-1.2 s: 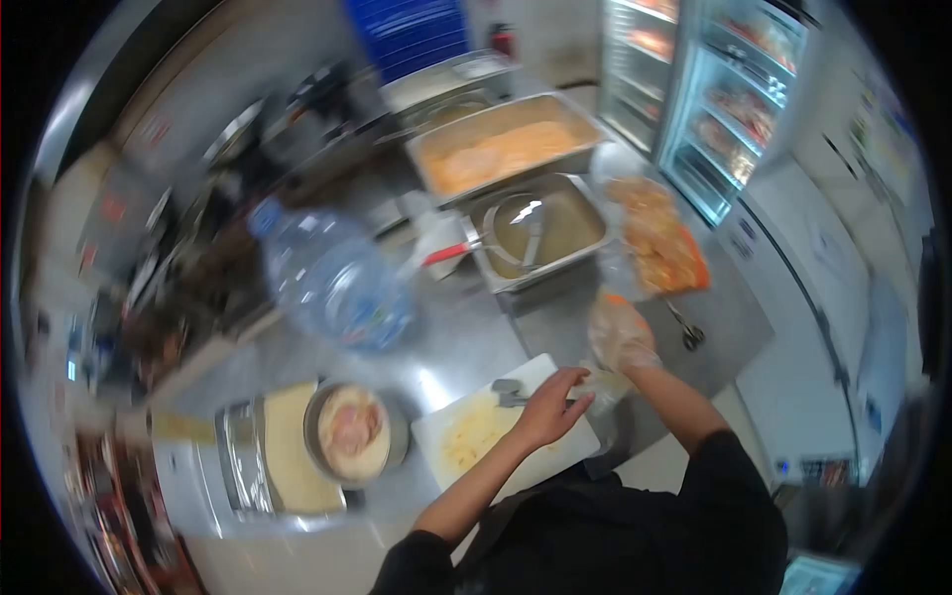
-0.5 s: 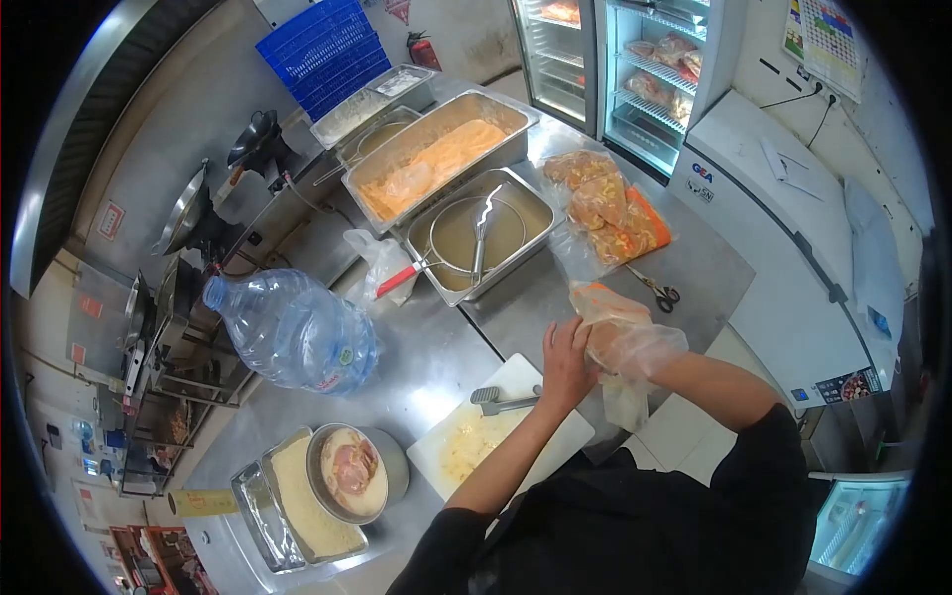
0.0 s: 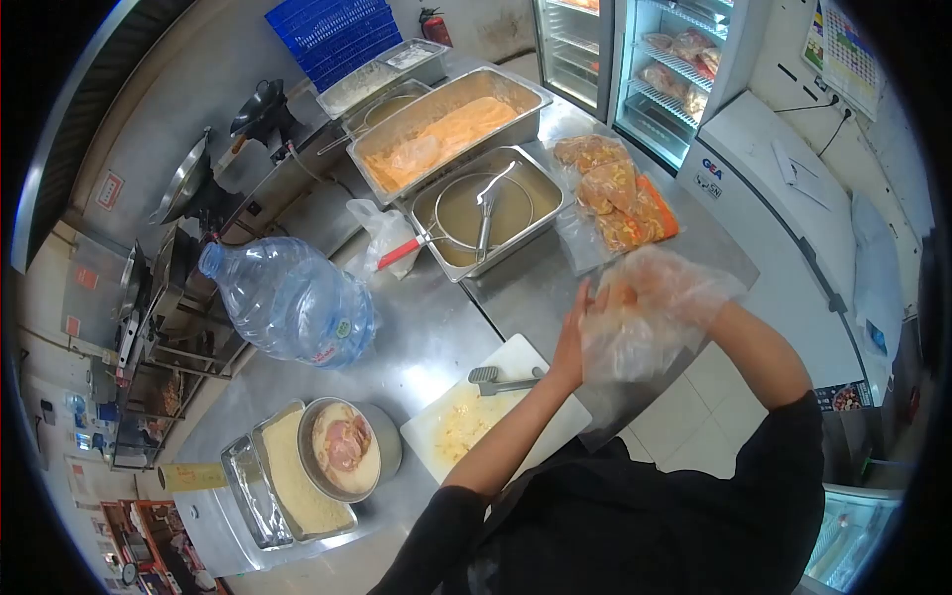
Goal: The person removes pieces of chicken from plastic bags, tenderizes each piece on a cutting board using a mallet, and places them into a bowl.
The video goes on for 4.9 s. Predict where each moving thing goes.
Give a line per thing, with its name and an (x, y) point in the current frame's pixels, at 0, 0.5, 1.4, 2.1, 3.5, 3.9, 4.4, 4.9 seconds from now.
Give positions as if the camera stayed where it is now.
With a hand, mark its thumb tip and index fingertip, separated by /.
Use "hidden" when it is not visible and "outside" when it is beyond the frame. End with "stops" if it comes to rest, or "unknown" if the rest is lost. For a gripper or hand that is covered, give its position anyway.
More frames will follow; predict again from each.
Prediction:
clear plastic bag with orange strip: (640, 320) (609, 239) stops
marinated chicken piece: (617, 297) (547, 328) (481, 436) (481, 436) (481, 436) (474, 447) (343, 480) (353, 470)
metal meat mallet: (509, 385) (509, 385) (505, 383) hidden (511, 405) stops
left hand: (615, 339)/(610, 294) (501, 455)/(474, 428) (526, 585)/(523, 587) (495, 588)/(495, 589) (502, 586)/(503, 585) (500, 588)/(501, 588) (513, 585)/(514, 584) (517, 573)/(506, 566)
right hand: (638, 303)/(633, 291) (554, 336)/(538, 310) (550, 399)/(554, 396) (545, 468)/(548, 464) (528, 440)/(535, 428) (479, 453)/(480, 438) (360, 481)/(364, 459) (589, 409)/(592, 398)

